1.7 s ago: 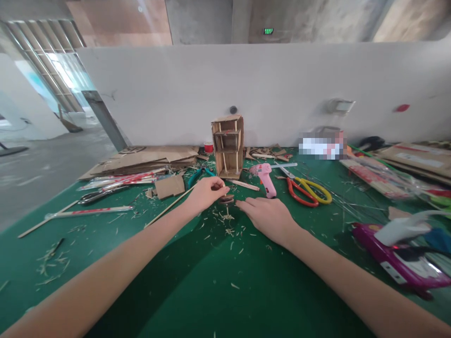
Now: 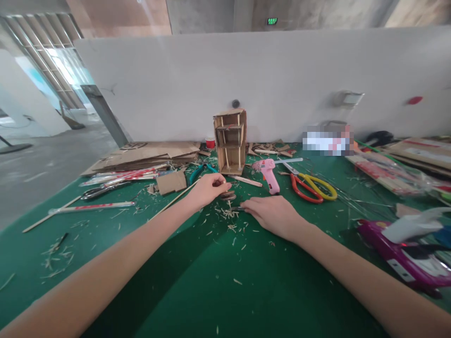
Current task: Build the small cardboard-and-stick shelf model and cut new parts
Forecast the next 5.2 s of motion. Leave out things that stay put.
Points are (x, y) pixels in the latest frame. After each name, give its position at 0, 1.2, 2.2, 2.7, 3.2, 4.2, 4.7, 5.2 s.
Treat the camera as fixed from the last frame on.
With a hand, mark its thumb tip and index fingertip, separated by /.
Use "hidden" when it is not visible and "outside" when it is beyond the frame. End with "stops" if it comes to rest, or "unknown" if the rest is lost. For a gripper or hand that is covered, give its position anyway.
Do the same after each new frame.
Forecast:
left hand: (232, 186)/(226, 190) (232, 186)/(226, 190) (231, 185)/(234, 188) stops

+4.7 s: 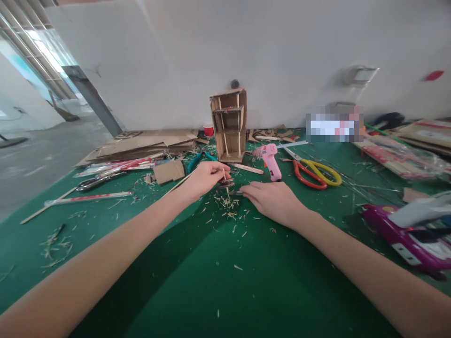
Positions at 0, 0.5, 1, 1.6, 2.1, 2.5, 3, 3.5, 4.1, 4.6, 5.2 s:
cardboard wheel on a wooden stick axle: (226, 182) (226, 183) (220, 162) (237, 169) (239, 168) (243, 168) (222, 161) (249, 173) (251, 180) (247, 184) (244, 187)
left hand: (226, 173)/(231, 173) (226, 174)/(231, 172) (217, 152)/(218, 148) (231, 161)/(229, 159) (229, 160)/(228, 162) (233, 163)/(232, 165) (217, 154)/(214, 156) (239, 166)/(238, 169) (242, 182)/(252, 172) (239, 176)/(239, 179) (216, 148)/(217, 159)
right hand: (246, 194)/(242, 192) (244, 196)/(241, 196) (249, 186)/(246, 179) (253, 181)/(247, 186) (253, 178)/(246, 179) (256, 175)/(249, 177) (256, 175)/(268, 192) (252, 184)/(249, 162) (251, 188)/(249, 168) (244, 195)/(241, 175) (242, 199)/(238, 176)

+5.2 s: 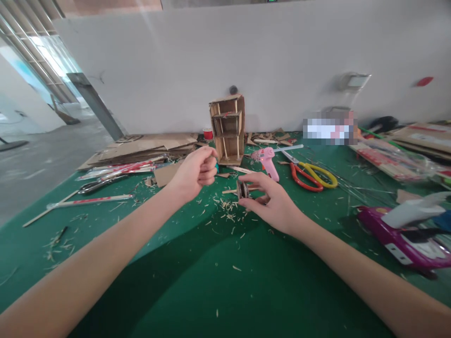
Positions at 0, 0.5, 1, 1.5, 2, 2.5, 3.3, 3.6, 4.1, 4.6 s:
cardboard wheel on a wooden stick axle: (242, 190) (247, 186) (249, 189) (250, 185) (249, 186) (247, 190) (245, 189) (242, 187) (233, 183) (220, 173)
left hand: (215, 152)/(216, 162) (215, 182)/(202, 189) (224, 182)/(225, 188) (250, 185)/(248, 188) (247, 186)/(246, 182) (246, 192)/(240, 181) (221, 174)/(219, 177) (245, 185)/(252, 178) (238, 192)/(241, 178) (224, 176)/(223, 170)
right hand: (241, 201)/(237, 179) (244, 199)/(249, 181) (242, 204)/(257, 191) (245, 197)/(256, 185) (245, 198)/(253, 186) (245, 203)/(250, 193) (245, 201)/(244, 182) (244, 200)/(237, 178) (251, 192)/(249, 198) (246, 226)/(259, 225)

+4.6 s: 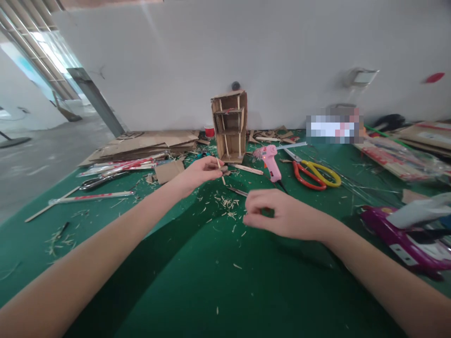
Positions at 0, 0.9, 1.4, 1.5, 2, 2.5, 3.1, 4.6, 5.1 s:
cardboard wheel on a wooden stick axle: (221, 171) (230, 185) stops
left hand: (224, 174)/(224, 168) (229, 189)/(233, 179) (235, 183)/(235, 185) stops
right hand: (247, 224)/(260, 223) (248, 195)/(245, 194) (248, 193)/(246, 191) (247, 195)/(248, 195) (246, 197)/(249, 199) (247, 193)/(250, 194) stops

